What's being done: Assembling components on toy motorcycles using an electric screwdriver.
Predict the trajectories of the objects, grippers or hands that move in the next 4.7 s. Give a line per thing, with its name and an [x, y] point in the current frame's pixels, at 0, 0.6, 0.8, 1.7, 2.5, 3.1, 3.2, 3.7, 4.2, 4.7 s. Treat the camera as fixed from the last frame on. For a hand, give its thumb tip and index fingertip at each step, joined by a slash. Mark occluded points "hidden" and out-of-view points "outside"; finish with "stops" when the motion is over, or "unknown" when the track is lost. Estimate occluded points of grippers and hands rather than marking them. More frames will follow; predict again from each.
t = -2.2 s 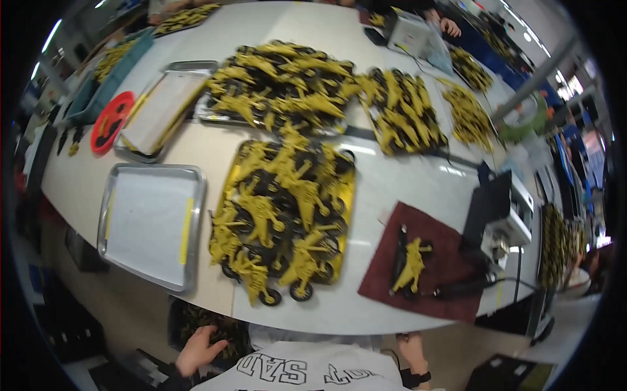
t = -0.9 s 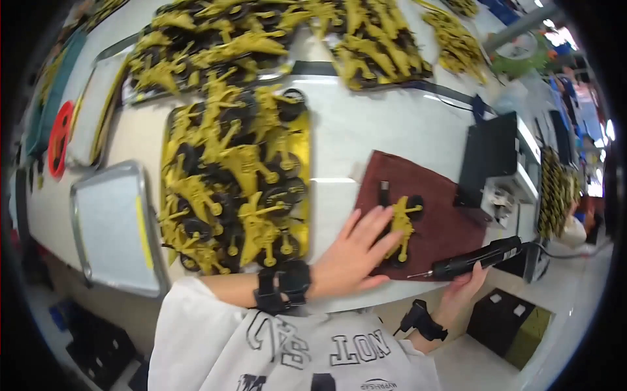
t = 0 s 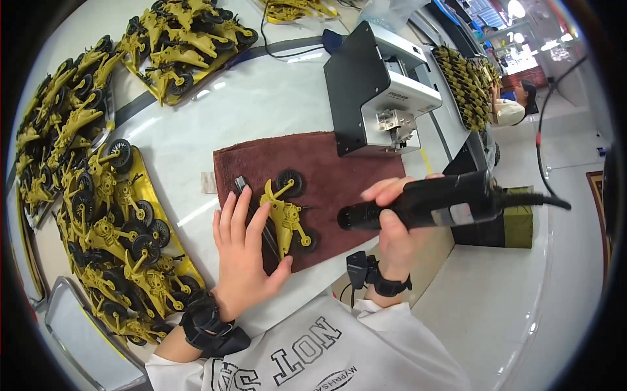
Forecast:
black electric screwdriver: [423, 203] [422, 200] [499, 186] [438, 213] [410, 188] [494, 124] [485, 119] [426, 189] [402, 178] [428, 221]
left hand: [282, 259]/[266, 204] [282, 258]/[265, 205] [283, 257]/[266, 205] [291, 257]/[274, 203] [297, 260]/[293, 222] [295, 260]/[292, 221] stops
right hand: [381, 221]/[418, 171] [403, 210]/[424, 158] [528, 184]/[515, 137] [469, 256]/[433, 145] [381, 235]/[363, 143] [514, 105]/[499, 89] [495, 98]/[484, 87] [422, 243]/[375, 112] [326, 231]/[324, 121] [444, 270]/[417, 166]

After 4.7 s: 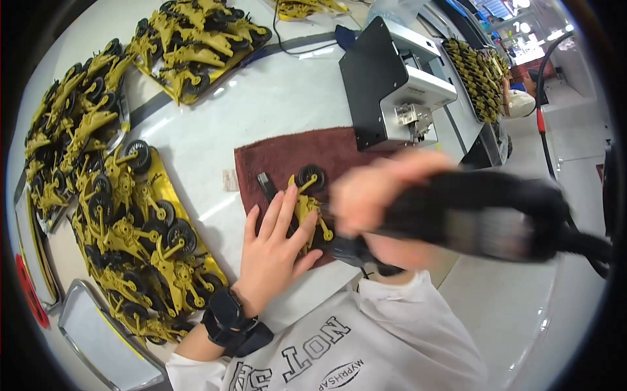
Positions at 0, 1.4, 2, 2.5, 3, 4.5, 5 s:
black electric screwdriver: [451, 213] [419, 118] [415, 119] [520, 127] [490, 258] [507, 118] [454, 263]
left hand: [314, 252]/[312, 215] [317, 254]/[320, 212] [317, 256]/[319, 214] [312, 254]/[317, 214] [313, 254]/[303, 197] [315, 254]/[305, 199] [314, 254]/[313, 204]
right hand: [471, 259]/[445, 161] [385, 132]/[374, 83] [366, 151]/[362, 95] [545, 120]/[522, 91] [517, 305]/[519, 209] [535, 102]/[513, 88] [476, 310]/[486, 186]

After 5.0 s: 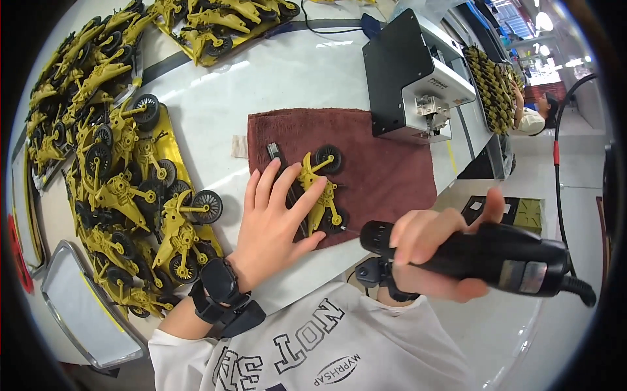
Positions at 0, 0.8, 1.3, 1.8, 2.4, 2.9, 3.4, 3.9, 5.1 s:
black electric screwdriver: [465, 252] [447, 238] [442, 242] [483, 226] [462, 192] [469, 224] [455, 206] [444, 182] [430, 172]
yellow toy motorcycle: [320, 191] [321, 193] [321, 194] [342, 193] [71, 319] [56, 236] stops
metal tray with white liner: [83, 308] [83, 308] [83, 308] [83, 308] [83, 308] [83, 308] [83, 308] [102, 305] [84, 266]
right hand: [485, 303]/[500, 179] [440, 288]/[462, 188] [404, 287]/[423, 210] [522, 243]/[511, 191] [497, 186]/[476, 157] [504, 232]/[485, 185] [499, 200]/[470, 181] [485, 168]/[453, 166] [454, 154]/[434, 131]

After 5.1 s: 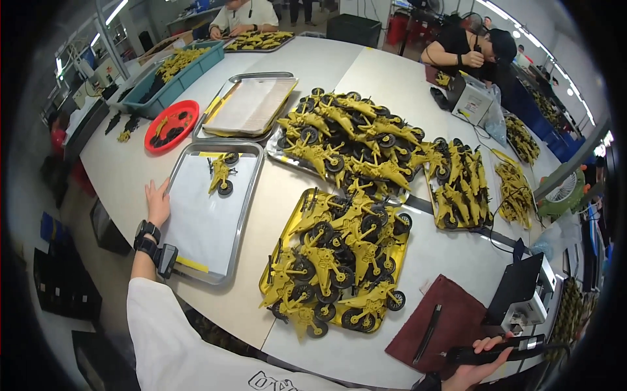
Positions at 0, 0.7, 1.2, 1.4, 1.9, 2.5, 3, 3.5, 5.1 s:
black electric screwdriver: [495, 351] [499, 350] [494, 358] [493, 355] [490, 354] [501, 354] [498, 364] [508, 376] [498, 383]
yellow toy motorcycle: [282, 274] [282, 274] [282, 274] [282, 274] [282, 274] [282, 274] [282, 274] [282, 274] [334, 318]
metal tray with white liner: [209, 210] [209, 181] [214, 160] [209, 191] [213, 216] [235, 227] stops
stack of metal trays with liners: [249, 106] [254, 89] [261, 74] [263, 78] [263, 78] [263, 78] hidden hidden hidden
left hand: [165, 196]/[167, 179] [224, 256]/[215, 227] [214, 227]/[211, 202] [210, 264]/[205, 238] [211, 300]/[206, 277] outside outside [299, 350]/[296, 300] [307, 374]/[344, 315]
right hand: [512, 344]/[511, 329] [517, 347]/[498, 344] [516, 354]/[496, 351] [513, 350]/[494, 350] [507, 349]/[506, 332] [521, 362]/[523, 332] [513, 374]/[515, 347] [527, 381]/[532, 355] [517, 386]/[520, 364]

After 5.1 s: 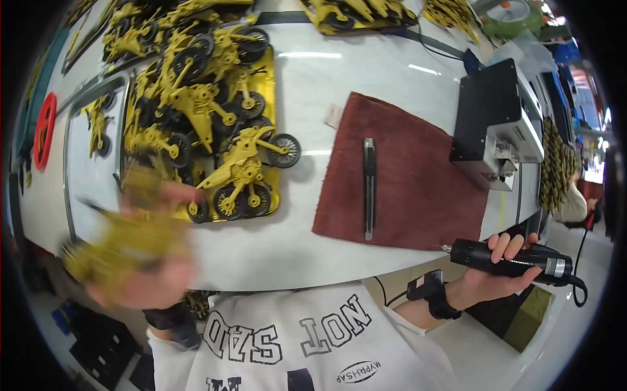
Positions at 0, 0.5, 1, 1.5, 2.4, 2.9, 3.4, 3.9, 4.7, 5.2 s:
black electric screwdriver: [509, 261] [513, 272] [531, 255] [569, 179] [573, 182] [535, 230] [581, 213] [558, 241] [523, 252] [522, 190]
yellow toy motorcycle: [132, 239] [392, 182] [396, 178] [391, 181] stops
left hand: [150, 342]/[170, 221] [364, 235]/[387, 153] [365, 218]/[387, 148] [361, 218]/[395, 155] [364, 220]/[392, 160] [363, 223]/[388, 156] [361, 226]/[388, 161] [366, 225]/[393, 164] stops
right hand: [539, 271]/[534, 231] [537, 285]/[535, 248] [560, 268]/[560, 223] [587, 160]/[577, 147] [576, 158]/[578, 155] [554, 272]/[572, 183] [596, 195]/[597, 184] [578, 240]/[584, 196] [529, 298]/[560, 209] [506, 200]/[526, 139]

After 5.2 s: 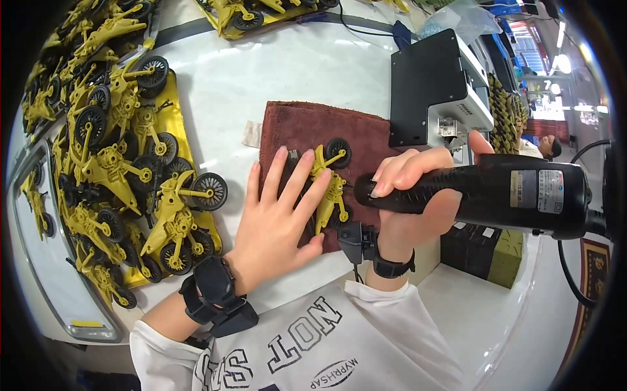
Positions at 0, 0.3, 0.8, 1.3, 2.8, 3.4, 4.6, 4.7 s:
black electric screwdriver: [475, 194] [475, 209] [465, 197] [491, 209] [499, 170] [476, 129] [520, 211] [502, 253]
yellow toy motorcycle: [330, 189] [330, 189] [330, 190] [322, 184] [327, 187] [330, 190] [340, 197] [332, 189]
right hand: [457, 213]/[475, 130] [480, 235]/[492, 145] [449, 204]/[483, 131] [482, 217]/[507, 152] [519, 176]/[521, 112] [422, 110]/[450, 77] [532, 214]/[534, 166] [515, 282]/[534, 204]

